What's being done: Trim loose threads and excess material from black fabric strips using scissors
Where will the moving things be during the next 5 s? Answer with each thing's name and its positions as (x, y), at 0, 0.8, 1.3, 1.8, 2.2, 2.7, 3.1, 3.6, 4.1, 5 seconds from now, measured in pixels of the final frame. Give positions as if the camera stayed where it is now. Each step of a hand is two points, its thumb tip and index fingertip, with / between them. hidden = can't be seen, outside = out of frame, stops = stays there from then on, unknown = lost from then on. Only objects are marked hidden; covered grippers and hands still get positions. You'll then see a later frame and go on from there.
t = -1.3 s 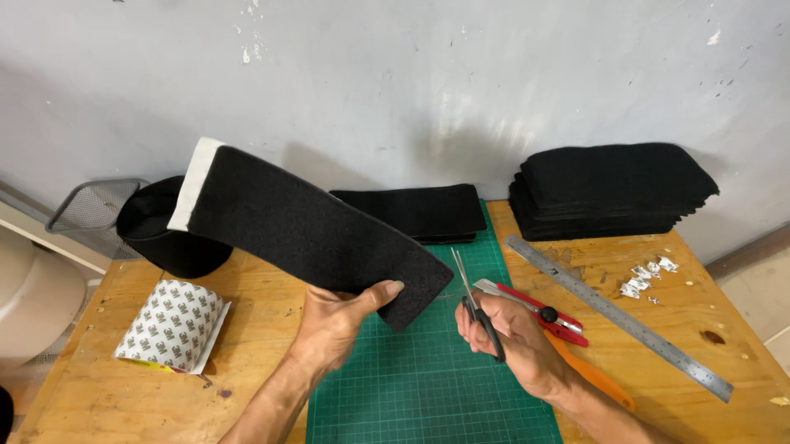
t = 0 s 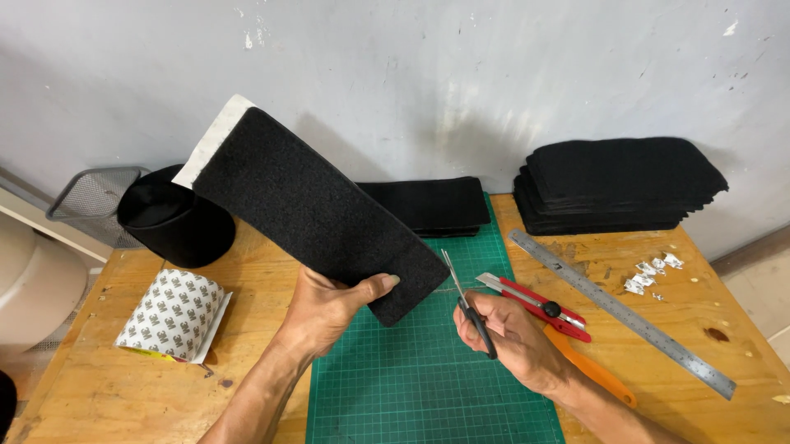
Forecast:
black fabric strip with white end: (314, 215) (309, 208) (308, 206) (312, 207) (312, 207) (310, 208) (319, 210) (317, 209) (328, 216) (381, 249)
black-handled scissors: (467, 305) (462, 305) (463, 306) (462, 306) (460, 306) (465, 302) (464, 305) (469, 299) (466, 295) (442, 310)
left hand: (394, 280)/(386, 259) (389, 279)/(381, 261) (388, 278)/(382, 260) (389, 280)/(382, 268) (387, 279)/(382, 267) (385, 278)/(377, 262) (391, 284)/(387, 268) (388, 283)/(381, 271) (392, 290)/(389, 277) (424, 307)/(409, 267)
right hand: (462, 330)/(466, 338) (461, 328)/(470, 347) (458, 330)/(466, 343) (460, 329)/(469, 345) (458, 331)/(468, 347) (468, 329)/(474, 343) (465, 332)/(471, 345) (467, 322)/(473, 336) (460, 315)/(478, 338) (442, 340)/(470, 295)

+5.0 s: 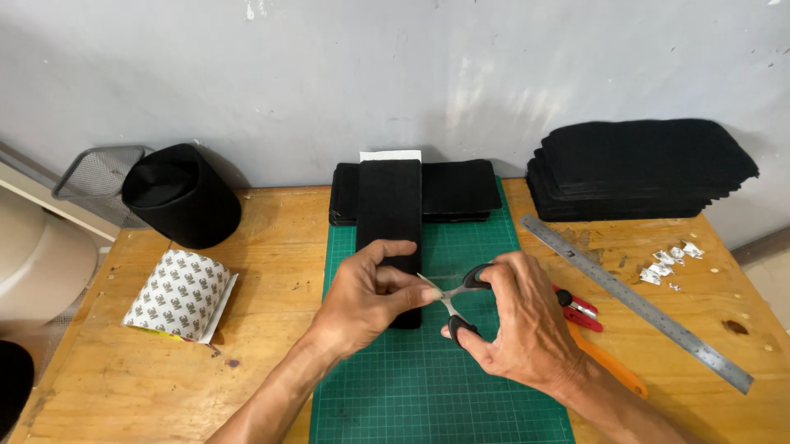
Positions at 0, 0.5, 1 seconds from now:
left hand: (432, 294)/(418, 253) (383, 249)/(373, 222) (353, 229)/(326, 249)
right hand: (450, 328)/(480, 283) (454, 317)/(489, 275) (455, 316)/(489, 270)

